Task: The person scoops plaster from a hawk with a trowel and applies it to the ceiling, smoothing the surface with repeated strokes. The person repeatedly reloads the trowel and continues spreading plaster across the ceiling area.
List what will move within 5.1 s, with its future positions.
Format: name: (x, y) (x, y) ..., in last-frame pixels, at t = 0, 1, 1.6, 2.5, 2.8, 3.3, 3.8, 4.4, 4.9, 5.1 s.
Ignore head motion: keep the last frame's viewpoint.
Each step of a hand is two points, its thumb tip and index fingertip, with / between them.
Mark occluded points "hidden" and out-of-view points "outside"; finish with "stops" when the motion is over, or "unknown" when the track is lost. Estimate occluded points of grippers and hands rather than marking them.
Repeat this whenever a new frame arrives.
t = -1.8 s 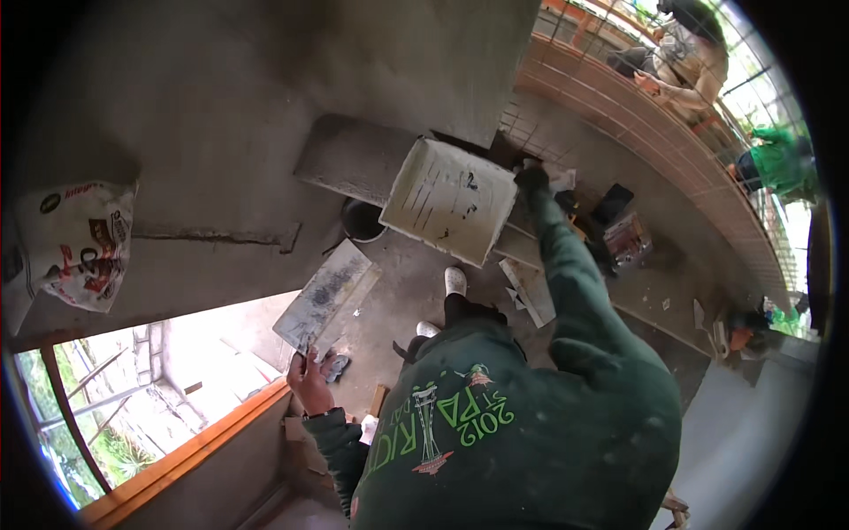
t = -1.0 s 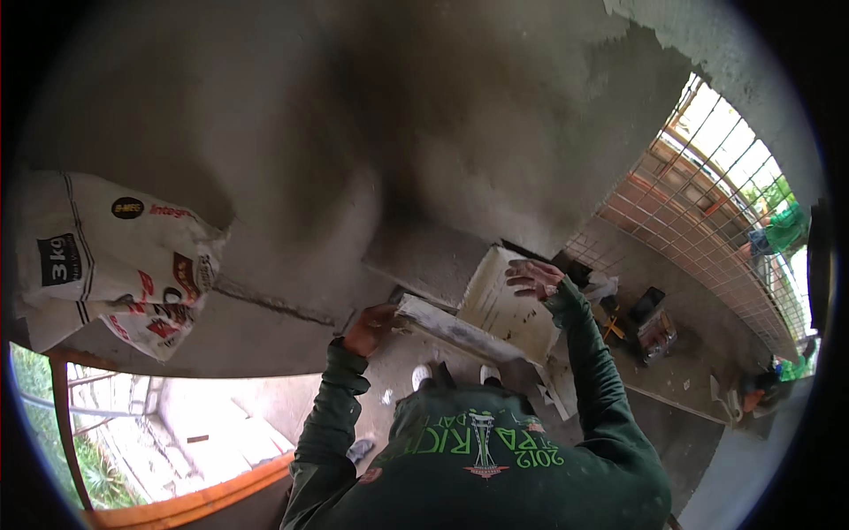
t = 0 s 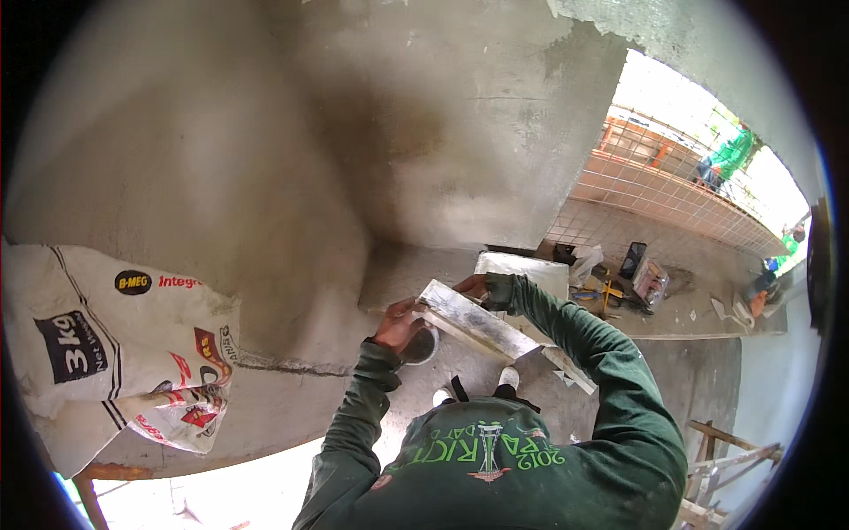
large rectangular plastering trowel: (475, 322) (488, 323) (415, 374) (394, 304) (403, 299) (431, 301) (389, 239) (415, 277) (444, 298) (448, 299)
small metal putty scraper: hidden (506, 294) (535, 296) (525, 297) (531, 303) (533, 297) (533, 309) (550, 327) (548, 327) (535, 321)
left hand: (421, 310)/(429, 305) (433, 303)/(436, 296) (370, 359)/(375, 355) (383, 275)/(393, 270) (387, 276)/(397, 270) (423, 297)/(439, 292) (419, 256)/(425, 242) (415, 300)/(416, 295) (431, 305)/(435, 299) (437, 307)/(441, 300)
right hand: (467, 306)/(448, 301) (511, 282)/(493, 288) (538, 293)/(541, 290) (523, 299)/(524, 294) (529, 302)/(528, 298) (537, 301)/(548, 290) (535, 310)/(542, 306) (544, 329)/(554, 327) (541, 326)/(551, 326) (527, 326)/(538, 321)

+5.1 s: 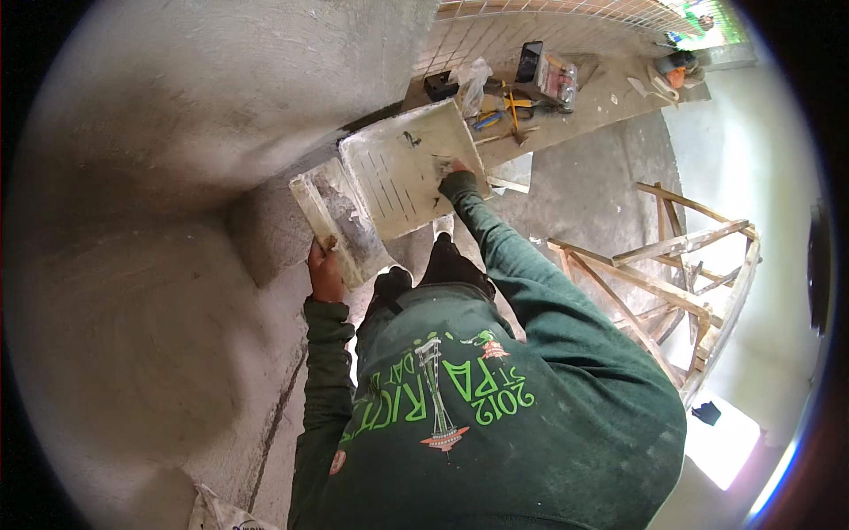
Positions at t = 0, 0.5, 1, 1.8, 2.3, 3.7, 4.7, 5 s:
large rectangular plastering trowel: (340, 221) (338, 228) (365, 205) (434, 195) (212, 233) hidden hidden hidden
small metal putty scraper: (444, 167) (425, 179) (441, 138) (486, 149) (467, 142) (445, 138) (435, 139) (424, 123)
left hand: (334, 241)/(334, 227) (330, 245)/(328, 230) (338, 208)/(345, 187) (401, 212)/(394, 186) (195, 290)/(173, 259) unknown
right hand: (439, 176)/(448, 164) (426, 175)/(432, 170) (451, 148)/(451, 137) (511, 153)/(511, 148) (480, 144)/(475, 128) (447, 141)/(450, 134) (443, 144)/(446, 135) (431, 125)/(435, 115)

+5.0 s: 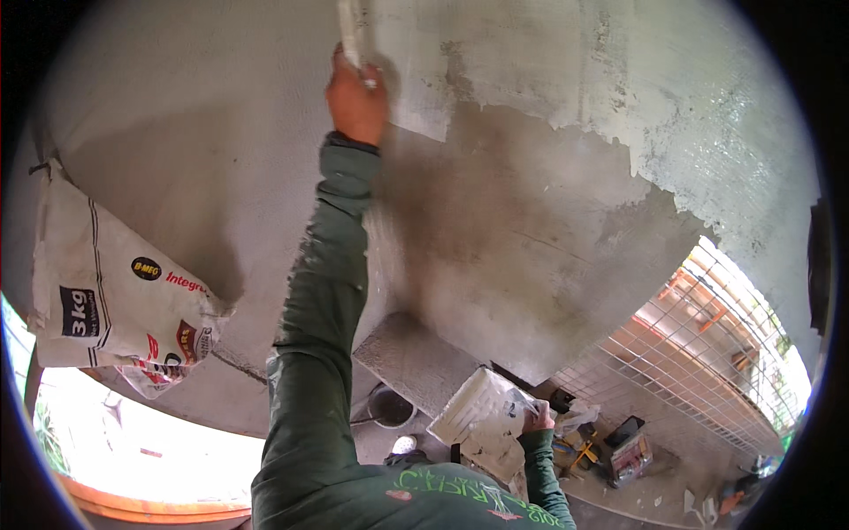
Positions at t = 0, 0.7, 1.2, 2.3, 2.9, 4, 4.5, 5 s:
large rectangular plastering trowel: (356, 40) (447, 211) (394, 295) (346, 139) (367, 23) (532, 148) (414, 294) (401, 298)
small metal putty scraper: (525, 404) (552, 392) (442, 320) (502, 333) (526, 393) (537, 401) (459, 319) (438, 251)
left hand: (382, 72)/(359, 48) (425, 206)/(430, 194) (371, 298)/(380, 279) (325, 144)/(330, 128) (383, 45)/(360, 28) (524, 189)/(503, 150) (390, 297)/(398, 280) (363, 302)/(368, 277)
right hand: (527, 409)/(535, 407) (552, 402)/(562, 392) (466, 344)/(443, 325) (519, 328)/(512, 323) (537, 397)/(538, 388) (550, 409)/(551, 398) (482, 341)/(466, 322) (467, 249)/(459, 239)

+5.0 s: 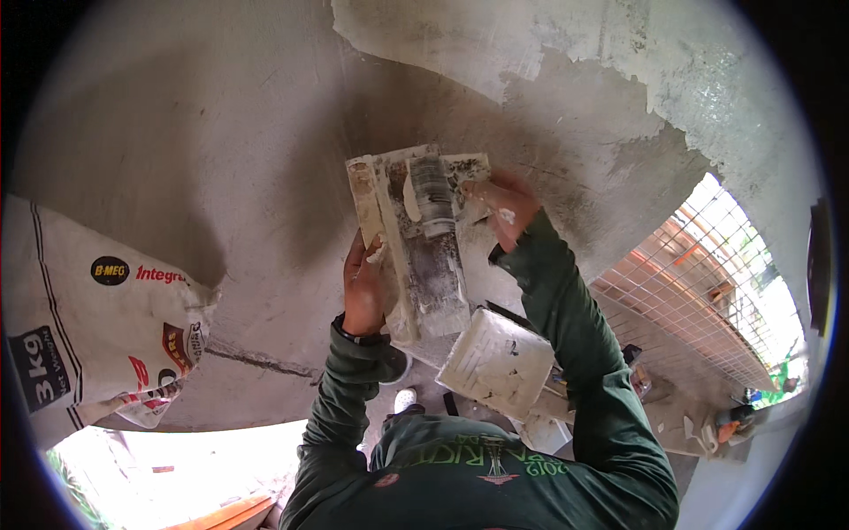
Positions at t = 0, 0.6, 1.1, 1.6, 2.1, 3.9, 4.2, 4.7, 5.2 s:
large rectangular plastering trowel: (409, 244) (321, 72) (359, 56) (346, 46) (430, 170) (359, 75) (437, 112) (425, 74) (423, 239)
small metal putty scraper: (447, 188) (512, 294) (531, 329) (523, 326) (556, 286) (526, 322) (527, 317) (526, 333) (474, 258)
left hand: (368, 255)/(367, 226) (340, 97)/(324, 82) (381, 85)/(360, 62) (369, 84)/(338, 58) (434, 181)/(427, 166) (376, 102)/(353, 82) (444, 147)/(422, 118) (433, 109)/(412, 85) (399, 247)/(406, 226)
right hand: (480, 183)/(468, 174) (527, 289)/(521, 281) (544, 332)/(544, 320) (535, 329)/(533, 316) (561, 306)/(559, 296) (537, 326)/(535, 316) (535, 319)/(534, 310) (539, 336)/(536, 327) (497, 279)/(479, 262)

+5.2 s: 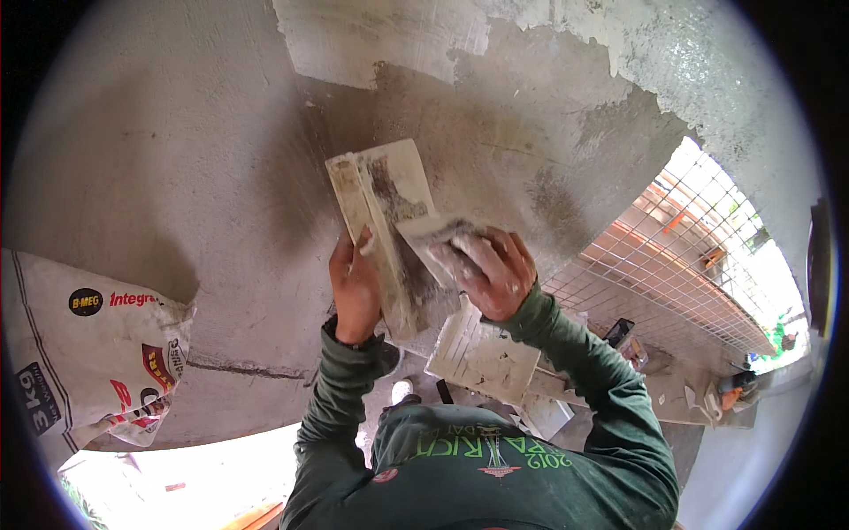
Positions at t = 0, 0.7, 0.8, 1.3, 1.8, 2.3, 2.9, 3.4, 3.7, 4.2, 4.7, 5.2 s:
large rectangular plastering trowel: (387, 232) (395, 262) (389, 258) (289, 100) (341, 94) (340, 77) (385, 231) (389, 268) (378, 261) (313, 112) (394, 129) (362, 103)
small metal putty scraper: (439, 246) (441, 195) (462, 191) (503, 300) (513, 315) (500, 323) (432, 252) (424, 181) (467, 208) (506, 296) (508, 296) (516, 321)
left hand: (363, 243)/(370, 220) (359, 265)/(360, 245) (353, 256)/(358, 239) (308, 117)/(296, 107) (362, 119)/(336, 97) (359, 97)/(329, 73) (360, 237)/(367, 217) (353, 269)/(356, 245) (340, 253)/(344, 236) (327, 134)/(308, 118) (410, 156)/(383, 128) (383, 114)/(356, 91)
right hand: (466, 267)/(443, 251) (471, 188)/(458, 179) (494, 191)/(481, 185) (514, 296)/(511, 287) (525, 313)/(521, 305) (513, 322)/(509, 312) (460, 274)/(437, 255) (461, 181)/(448, 173) (498, 209)/(482, 202) (517, 295)/(514, 286) (520, 296)/(517, 288) (526, 333)/(522, 316)

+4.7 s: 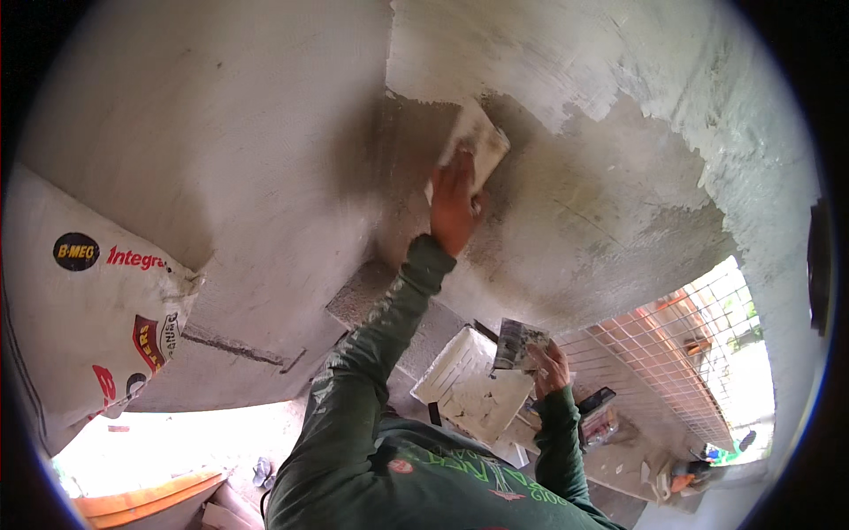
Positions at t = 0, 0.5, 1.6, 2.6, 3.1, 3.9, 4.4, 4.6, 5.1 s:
large rectangular plastering trowel: (468, 152) (450, 115) (428, 286) (457, 154) (427, 191) (378, 352) (377, 362) (375, 361) (392, 364)
small metal putty scraper: (520, 346) (520, 371) (516, 252) (530, 355) (524, 375) (474, 396) (433, 378) (430, 375) (441, 382)
left hand: (474, 184)/(460, 148) (466, 134)/(449, 101) (389, 269)/(402, 255) (461, 183)/(442, 147) (436, 196)/(426, 187) (361, 335)/(368, 333) (362, 340)/(369, 338) (361, 341)/(367, 338) (383, 342)/(389, 339)
right hand: (532, 350)/(530, 341) (527, 385)/(527, 369) (546, 264)/(534, 247) (542, 362)/(540, 354) (528, 382)/(526, 372) (468, 394)/(472, 393) (431, 380)/(438, 375) (427, 381)/(430, 376) (443, 382)/(441, 380)

